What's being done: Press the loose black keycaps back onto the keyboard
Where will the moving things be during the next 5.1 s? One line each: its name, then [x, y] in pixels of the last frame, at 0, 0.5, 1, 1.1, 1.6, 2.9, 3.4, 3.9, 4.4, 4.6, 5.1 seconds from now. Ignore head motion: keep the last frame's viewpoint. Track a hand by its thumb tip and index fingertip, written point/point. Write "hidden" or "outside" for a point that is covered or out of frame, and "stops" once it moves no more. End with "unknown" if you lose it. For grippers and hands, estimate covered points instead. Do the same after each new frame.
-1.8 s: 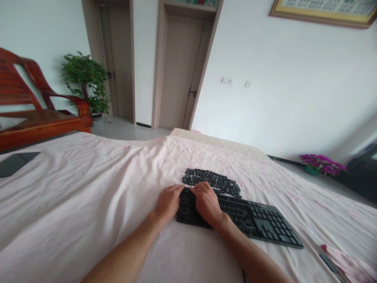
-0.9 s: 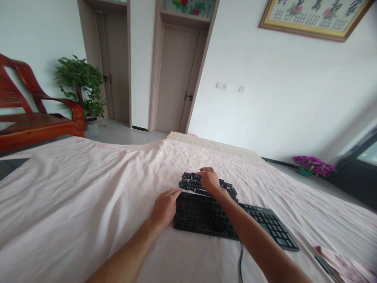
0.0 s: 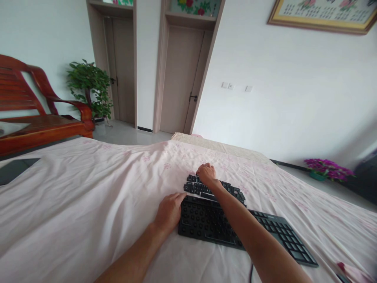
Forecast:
small black keycap: hidden [197, 174] [198, 192] [198, 197] [198, 200] [198, 200] [199, 201] [199, 201] hidden hidden hidden
right hand: [199, 173]/[197, 175] [198, 173]/[197, 174] [200, 191]/[198, 191] [201, 195]/[198, 195] [202, 199]/[199, 200] [206, 208]/[198, 204] [211, 203]/[200, 199] [215, 182]/[208, 180] [208, 177]/[202, 177] [206, 176]/[202, 176] [202, 174]/[201, 175]

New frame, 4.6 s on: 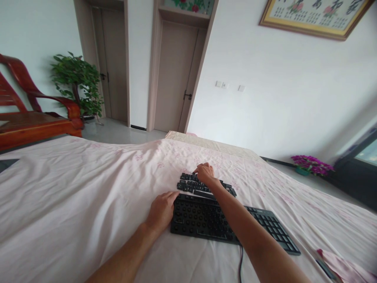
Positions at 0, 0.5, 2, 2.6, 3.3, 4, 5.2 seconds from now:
small black keycap: hidden [194, 173] [196, 199] [196, 198] [195, 199] hidden hidden
right hand: [199, 174]/[195, 174] [195, 172]/[194, 172] [199, 198]/[197, 198] [201, 206]/[197, 199] [211, 186]/[202, 183] [202, 176]/[197, 175] [198, 174]/[195, 172]

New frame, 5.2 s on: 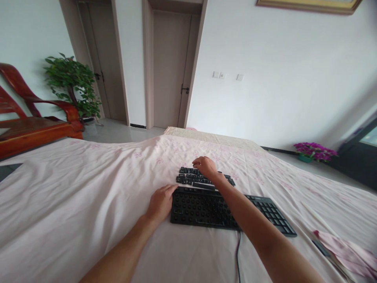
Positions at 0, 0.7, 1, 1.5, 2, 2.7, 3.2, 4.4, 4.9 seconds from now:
small black keycap: [194, 166] [198, 191] [198, 191] [198, 191] [198, 191] hidden hidden hidden hidden
small black keycap: hidden hidden hidden hidden hidden [201, 167] [197, 166] [208, 192] [207, 192]
right hand: [196, 167]/[194, 165] [202, 191]/[197, 191] [203, 190]/[198, 192] [207, 195]/[197, 196] [210, 195]/[198, 193] [203, 166]/[201, 166] [200, 166]/[198, 167] [212, 194]/[208, 195] [211, 193]/[207, 192]

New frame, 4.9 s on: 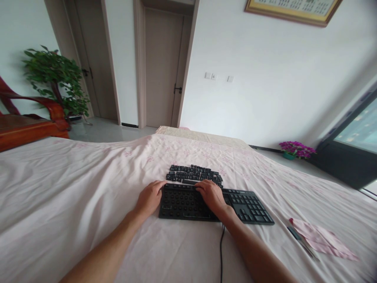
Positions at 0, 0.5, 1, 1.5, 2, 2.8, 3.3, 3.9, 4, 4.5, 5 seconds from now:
small black keycap: hidden hidden hidden hidden hidden [193, 165] [191, 167] [199, 187] stops
right hand: [199, 188]/[195, 187] [197, 186]/[194, 187] [197, 187]/[194, 187] [201, 193]/[192, 188] [204, 178]/[197, 176] [193, 164]/[193, 165] [193, 165]/[192, 167] [200, 187]/[199, 188] [199, 187]/[198, 188] [200, 189]/[198, 191] [209, 198]/[196, 188]

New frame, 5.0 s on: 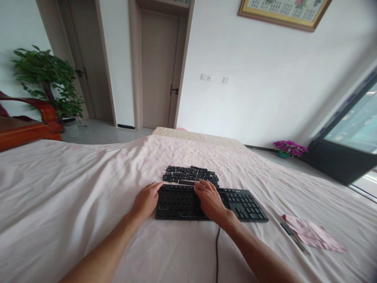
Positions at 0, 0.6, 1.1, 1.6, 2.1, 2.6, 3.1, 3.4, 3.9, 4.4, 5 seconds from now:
small black keycap: hidden hidden [191, 166] [197, 181] [198, 188] [198, 187] [198, 188] [198, 188] hidden hidden hidden
right hand: [205, 198]/[192, 188] [194, 164]/[192, 164] [192, 164]/[191, 166] [199, 179]/[196, 179] [200, 187]/[198, 188] [201, 188]/[198, 191] [202, 190]/[198, 191] [207, 197]/[197, 187] [204, 193]/[197, 187] [202, 187]/[199, 187] [201, 188]/[198, 189]

